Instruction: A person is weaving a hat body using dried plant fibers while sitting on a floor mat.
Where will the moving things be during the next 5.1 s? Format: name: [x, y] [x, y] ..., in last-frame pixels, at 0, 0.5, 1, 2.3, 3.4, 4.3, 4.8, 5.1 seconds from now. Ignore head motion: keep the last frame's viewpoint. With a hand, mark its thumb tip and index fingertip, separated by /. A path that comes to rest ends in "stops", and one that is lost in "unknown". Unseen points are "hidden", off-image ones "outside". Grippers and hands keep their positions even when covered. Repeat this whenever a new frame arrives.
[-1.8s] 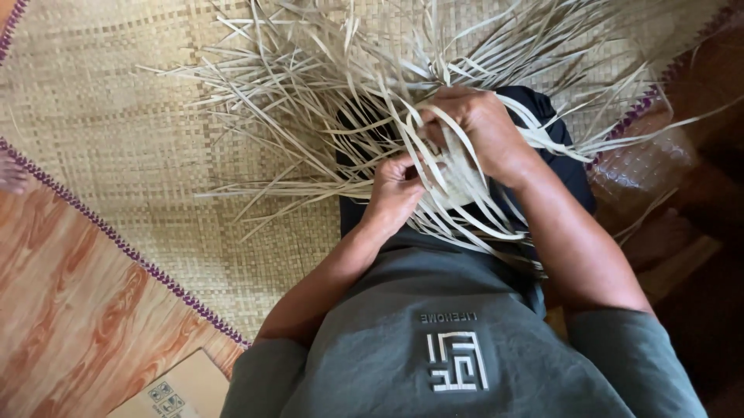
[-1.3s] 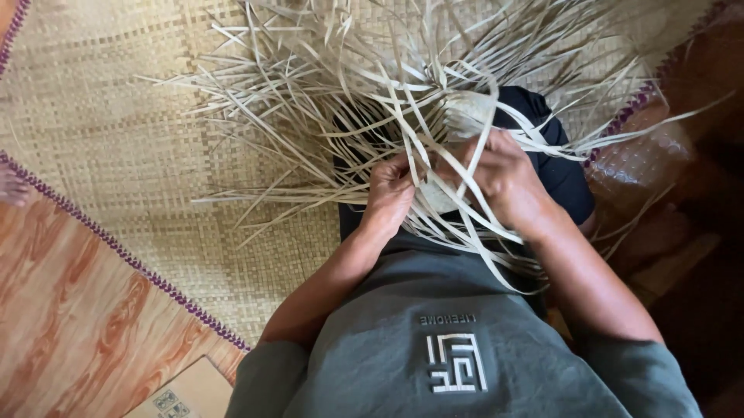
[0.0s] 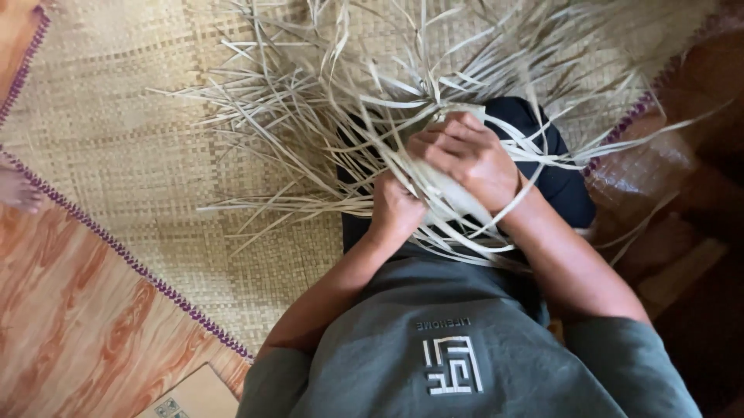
partly woven straw hat body with loose fiber strands: [451, 168] [450, 158] [460, 152] [504, 136] [453, 132] [462, 139] [469, 128] [456, 134]
left hand: [438, 180]/[431, 178] [430, 156]/[428, 169] [298, 47]/[292, 43] [425, 41]/[432, 9] [435, 167]/[430, 149] [443, 160]/[443, 160] [412, 164]/[414, 153] [421, 183]/[418, 175]
right hand: [418, 152]/[418, 146] [415, 214]/[427, 175] [595, 251]/[589, 242] [439, 222]/[444, 222] [434, 156]/[432, 140] [301, 232]/[297, 237] [427, 186]/[417, 175] [470, 184]/[500, 145]

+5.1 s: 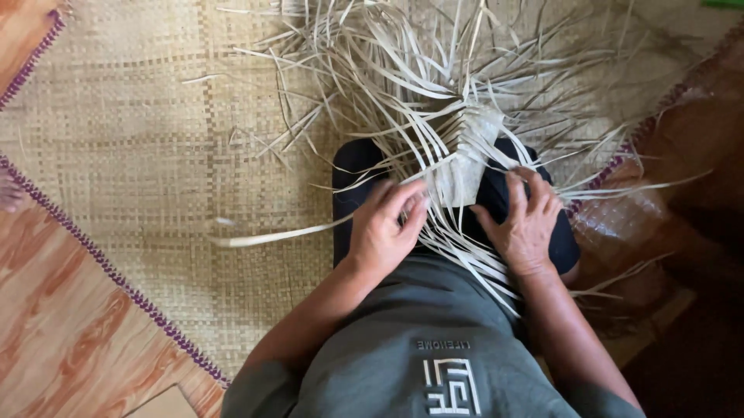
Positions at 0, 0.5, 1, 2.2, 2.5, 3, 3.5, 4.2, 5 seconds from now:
partly woven straw hat body with loose fiber strands: [465, 157] [462, 158] [453, 166] [453, 164] [450, 166] [451, 170] stops
left hand: [429, 202]/[427, 194] [413, 171]/[412, 168] [414, 182]/[421, 178] [430, 179]/[433, 177] [424, 181]/[427, 178] [428, 170]/[424, 163] [429, 174]/[430, 180] [429, 178]/[431, 180] [436, 172]/[432, 177]
right hand: [472, 205]/[506, 171] [443, 195]/[440, 164] [438, 168]/[426, 162] [418, 152]/[403, 142] [414, 132]/[406, 121] [433, 156]/[429, 152] [428, 145]/[427, 152] [420, 128]/[407, 114] [428, 155]/[429, 153]

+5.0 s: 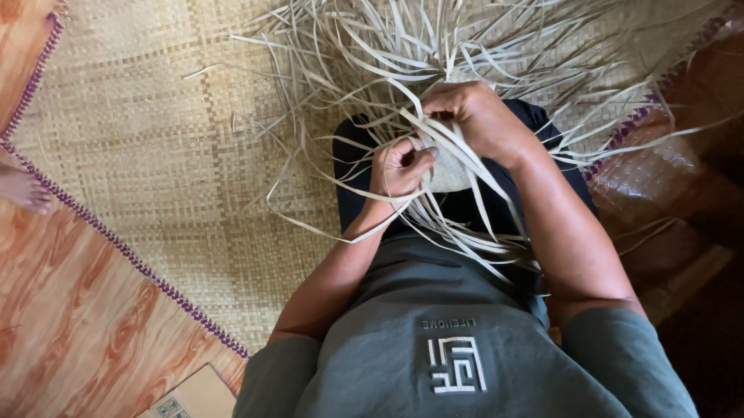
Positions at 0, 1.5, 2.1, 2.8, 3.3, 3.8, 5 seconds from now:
partly woven straw hat body with loose fiber strands: [451, 149] [465, 141] [469, 133] [467, 136] [465, 141] [451, 136] [449, 140]
left hand: [432, 151]/[429, 156] [429, 155]/[426, 159] [443, 132]/[446, 125] [236, 44]/[245, 45] [438, 134]/[433, 168] [437, 133]/[430, 130] [445, 137]/[433, 124]
right hand: [420, 134]/[421, 131] [425, 136]/[420, 124] [412, 195]/[418, 170] [631, 257]/[665, 262] [542, 118]/[552, 90] [463, 139]/[474, 134] [445, 132]/[438, 125]

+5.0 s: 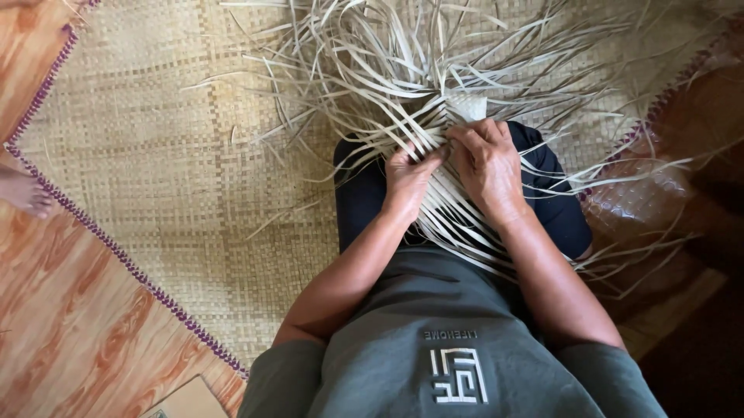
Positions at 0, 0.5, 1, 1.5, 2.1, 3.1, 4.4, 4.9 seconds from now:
partly woven straw hat body with loose fiber strands: [456, 151] [463, 155] [470, 146] [463, 156] [453, 157] [447, 149] stops
left hand: [451, 148]/[440, 135] [450, 142]/[444, 120] [445, 157]/[433, 118] [440, 164]/[438, 143] [285, 18]/[277, 7] [425, 175]/[429, 165] [406, 171]/[408, 167] [416, 168]/[416, 172]
right hand: [453, 142]/[446, 136] [456, 135]/[459, 129] [279, 372]/[267, 366] [436, 138]/[448, 134] [435, 131]/[428, 125] [476, 183]/[467, 112] [494, 122]/[477, 55] [421, 161]/[420, 159]

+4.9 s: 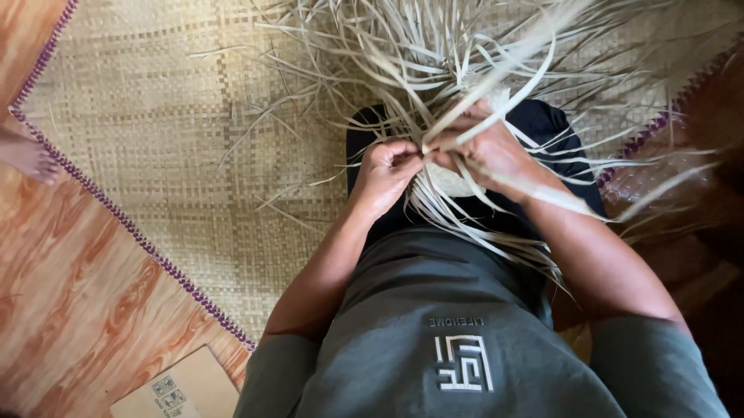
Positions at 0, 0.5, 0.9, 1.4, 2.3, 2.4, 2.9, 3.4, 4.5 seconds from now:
left hand: [427, 162]/[427, 167] [424, 160]/[427, 153] [427, 158]/[432, 153] [429, 153]/[433, 154] [431, 152]/[436, 167] [425, 147]/[433, 166] [436, 157]/[440, 170] [433, 160]/[432, 154] [425, 156]/[430, 163]
right hand: [433, 155]/[431, 152] [427, 141]/[431, 137] [436, 162]/[432, 164] [421, 130]/[422, 132] [436, 126]/[426, 127] [449, 149]/[439, 149] [433, 121]/[415, 117] [444, 139]/[435, 118] [450, 165]/[444, 165]

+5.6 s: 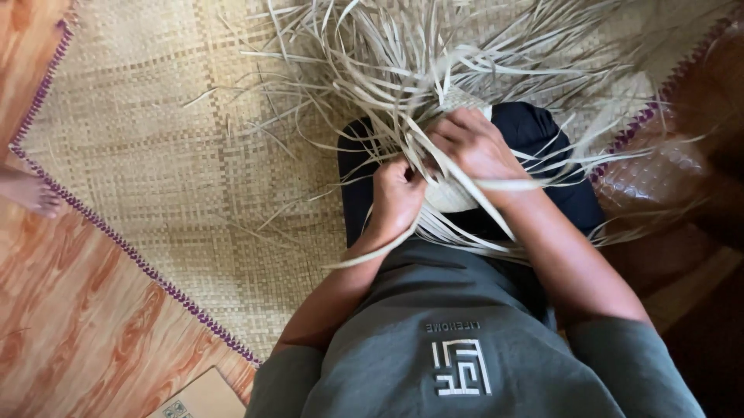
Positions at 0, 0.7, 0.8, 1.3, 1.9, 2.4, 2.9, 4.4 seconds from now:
partly woven straw hat body with loose fiber strands: [453, 157] [468, 149] [464, 151] [465, 148] [468, 139] [459, 152] [452, 155] [463, 155]
left hand: [433, 161]/[430, 176] [416, 165]/[428, 153] [426, 155]/[427, 148] [256, 87]/[255, 90] [443, 161]/[443, 156] [444, 161]/[434, 161] [442, 168]/[433, 160] [439, 157]/[429, 142]
right hand: [419, 152]/[438, 154] [409, 212]/[411, 193] [421, 217]/[425, 213] [626, 258]/[644, 265] [497, 142]/[520, 125] [467, 205]/[475, 206] [442, 165]/[439, 149] [456, 116]/[443, 112]

